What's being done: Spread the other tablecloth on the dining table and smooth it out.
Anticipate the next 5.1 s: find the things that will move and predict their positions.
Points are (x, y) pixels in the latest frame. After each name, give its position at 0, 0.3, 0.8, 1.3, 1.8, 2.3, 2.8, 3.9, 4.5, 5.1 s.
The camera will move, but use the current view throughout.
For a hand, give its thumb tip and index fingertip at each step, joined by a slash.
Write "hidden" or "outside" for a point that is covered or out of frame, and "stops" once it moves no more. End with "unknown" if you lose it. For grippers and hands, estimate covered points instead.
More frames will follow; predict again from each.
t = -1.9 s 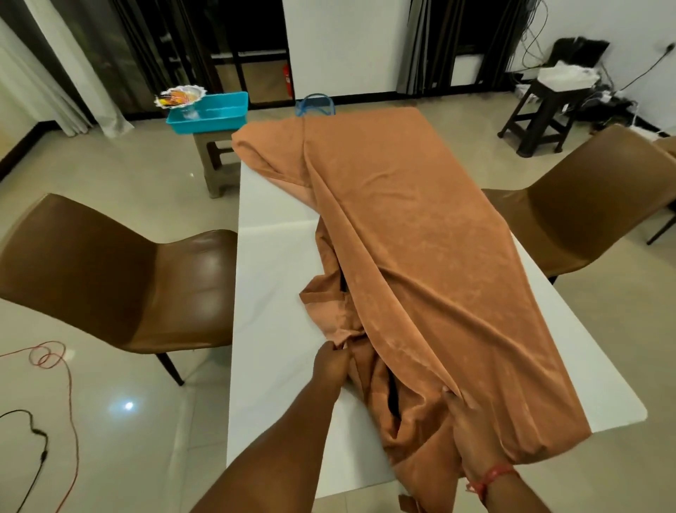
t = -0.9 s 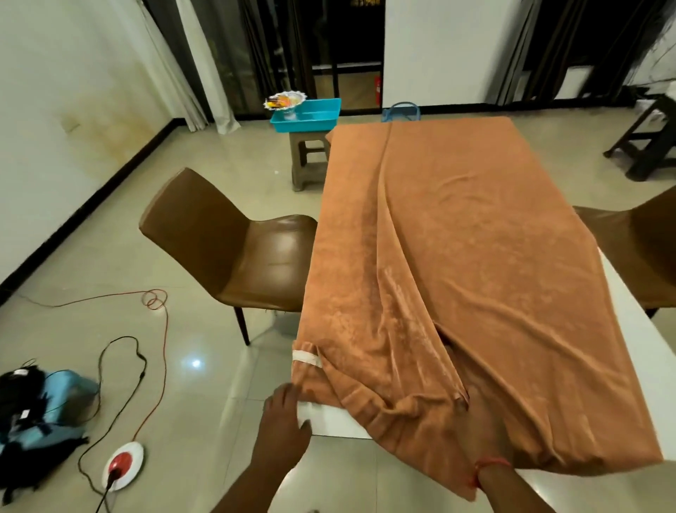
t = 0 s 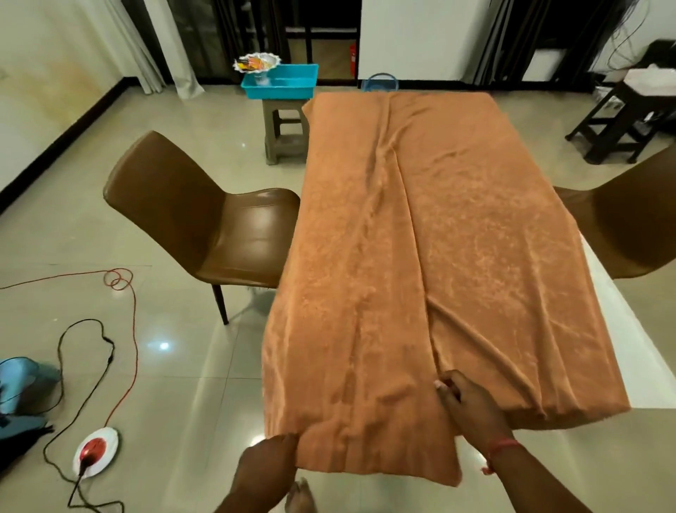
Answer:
orange velvet tablecloth: (423, 227) (461, 222) (481, 216) (473, 199) (541, 207) (559, 201) (510, 199) (608, 235) (621, 228) (529, 223)
left hand: (292, 454)/(298, 437) (340, 451)/(339, 422) (503, 408)/(495, 374) (555, 414)/(533, 387) (633, 398)/(610, 358) (615, 388)/(579, 376) (574, 386)/(529, 371) (659, 432)/(606, 385) outside/(654, 392) (478, 398)/(447, 374)
right hand: (435, 381)/(437, 387) (526, 405)/(524, 383) (564, 413)/(567, 374) (622, 374)/(614, 351) (674, 362)/(655, 351) (672, 396)/(643, 365) (634, 386)/(617, 356) outside/(658, 385) outside/(671, 399) (558, 399)/(534, 365)

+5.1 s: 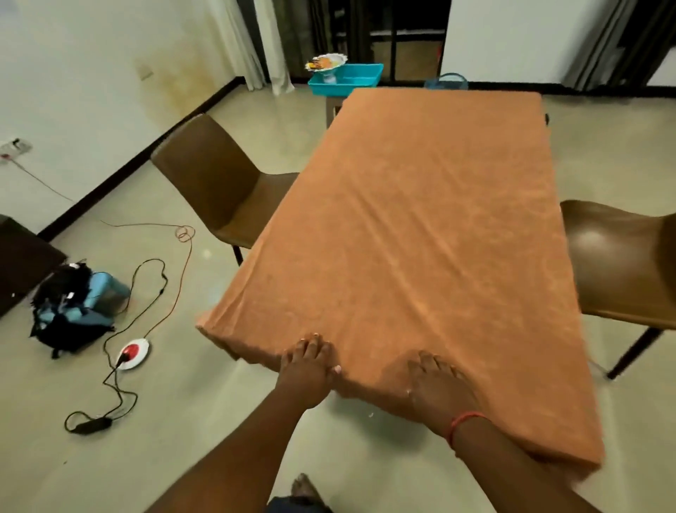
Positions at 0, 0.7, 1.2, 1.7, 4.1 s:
orange velvet tablecloth: (433, 212) (356, 166) (323, 170) (301, 175) (297, 178)
left hand: (337, 363)/(326, 339) (258, 306)/(260, 282) (235, 341)/(245, 319) (193, 387)/(217, 347) (202, 334)/(223, 312)
right hand: (408, 386)/(409, 354) (264, 292)/(270, 271) (248, 303)/(258, 279) (215, 316)/(235, 295) (252, 329)/(269, 303)

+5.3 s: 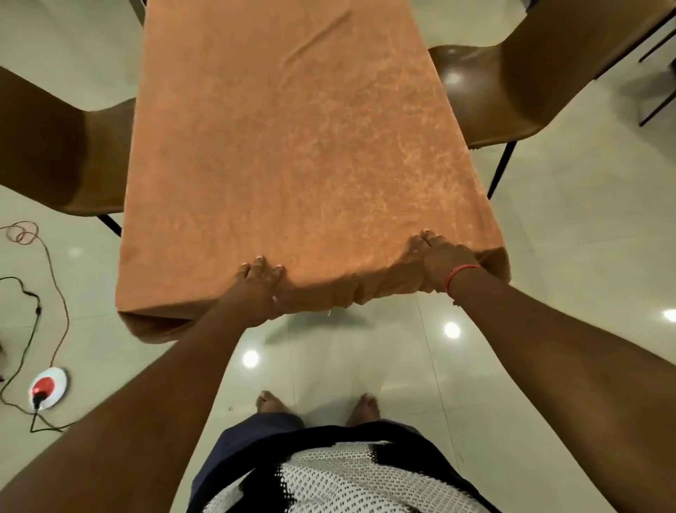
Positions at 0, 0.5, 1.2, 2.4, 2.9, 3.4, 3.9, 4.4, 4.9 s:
orange velvet tablecloth: (290, 95) (252, 76) (371, 80) (371, 80) (371, 80) (371, 80) (371, 80) outside outside
left hand: (277, 306)/(275, 264) (194, 310)/(190, 284) outside outside outside outside outside outside outside
right hand: (434, 276)/(417, 236) (307, 283)/(308, 241) outside outside outside outside outside outside outside

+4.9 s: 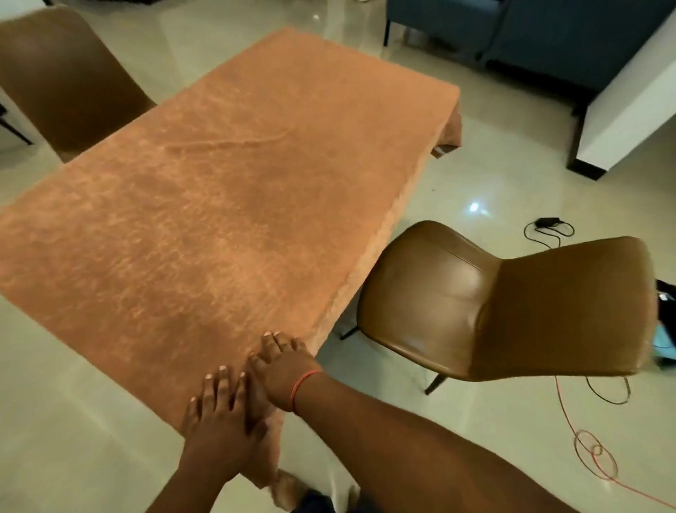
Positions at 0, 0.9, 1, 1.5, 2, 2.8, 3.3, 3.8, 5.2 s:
orange velvet tablecloth: (243, 175) (304, 200) (301, 198) (294, 199) (308, 208) (316, 209) (261, 188) (142, 200) (73, 98)
left hand: (266, 427)/(239, 393) (270, 436)/(253, 396) (264, 430)/(253, 393) (264, 451)/(249, 399) (273, 455)/(254, 397) (273, 465)/(252, 411) (188, 447)/(175, 404) outside outside/(3, 210)
right hand: (264, 367)/(257, 348) (279, 409)/(271, 382) (268, 410)/(264, 380) (270, 419)/(265, 383) (271, 441)/(267, 389) (260, 451)/(255, 413) (191, 433)/(188, 396) (58, 375)/(63, 348) (10, 217)/(34, 203)

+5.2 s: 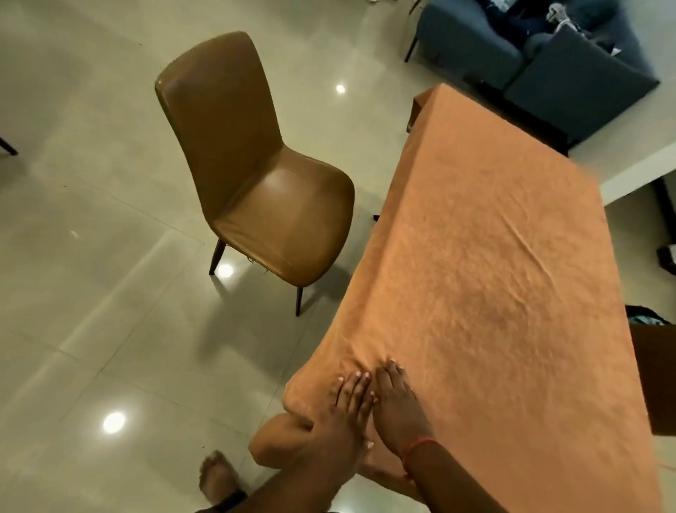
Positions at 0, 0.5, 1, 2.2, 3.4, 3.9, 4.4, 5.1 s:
orange velvet tablecloth: (507, 264) (490, 252) (486, 260) (592, 323) outside outside (648, 371) (570, 330)
left hand: (371, 431)/(373, 383) (349, 411)/(356, 361) (360, 434)/(364, 382) (573, 501)/(562, 461) outside/(617, 497) outside outside/(521, 512) (400, 495)/(387, 446)
right hand: (381, 390)/(379, 360) (362, 368)/(358, 342) (384, 385)/(381, 350) (618, 512)/(604, 479) outside outside outside/(570, 487) (421, 443)/(417, 404)

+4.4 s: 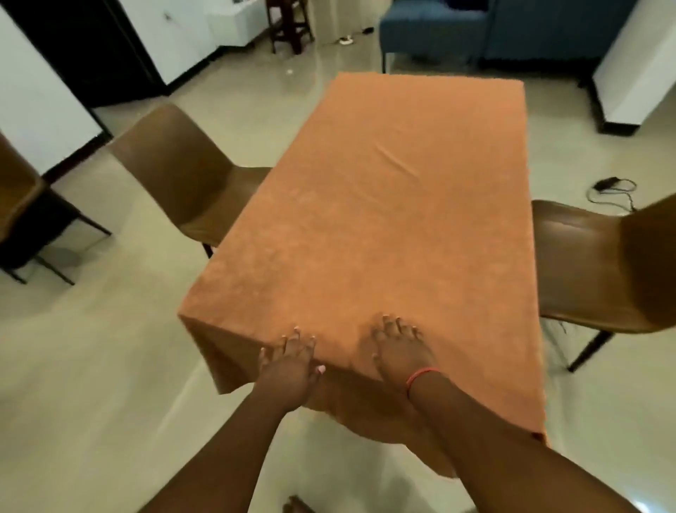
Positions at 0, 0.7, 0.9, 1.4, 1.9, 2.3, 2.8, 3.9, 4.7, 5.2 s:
orange velvet tablecloth: (396, 196) (312, 181) (295, 174) (246, 161) (411, 193) (411, 193) (411, 193) (411, 193) (411, 193) (424, 187)
left hand: (323, 365)/(312, 334) (212, 323)/(216, 300) (198, 314)/(206, 292) (133, 278)/(147, 257) (110, 226)/(123, 216) (79, 175)/(90, 175) (70, 133)/(86, 135) (200, 53)/(220, 61) (328, 64)/(343, 62) (343, 81)/(355, 86)
right hand: (378, 351)/(378, 322) (241, 296)/(249, 277) (218, 285)/(227, 266) (164, 273)/(180, 259) (129, 238)/(144, 229) (93, 186)/(102, 176) (86, 143)/(100, 137) (215, 75)/(228, 77) (329, 75)/(340, 79) (352, 77)/(360, 84)

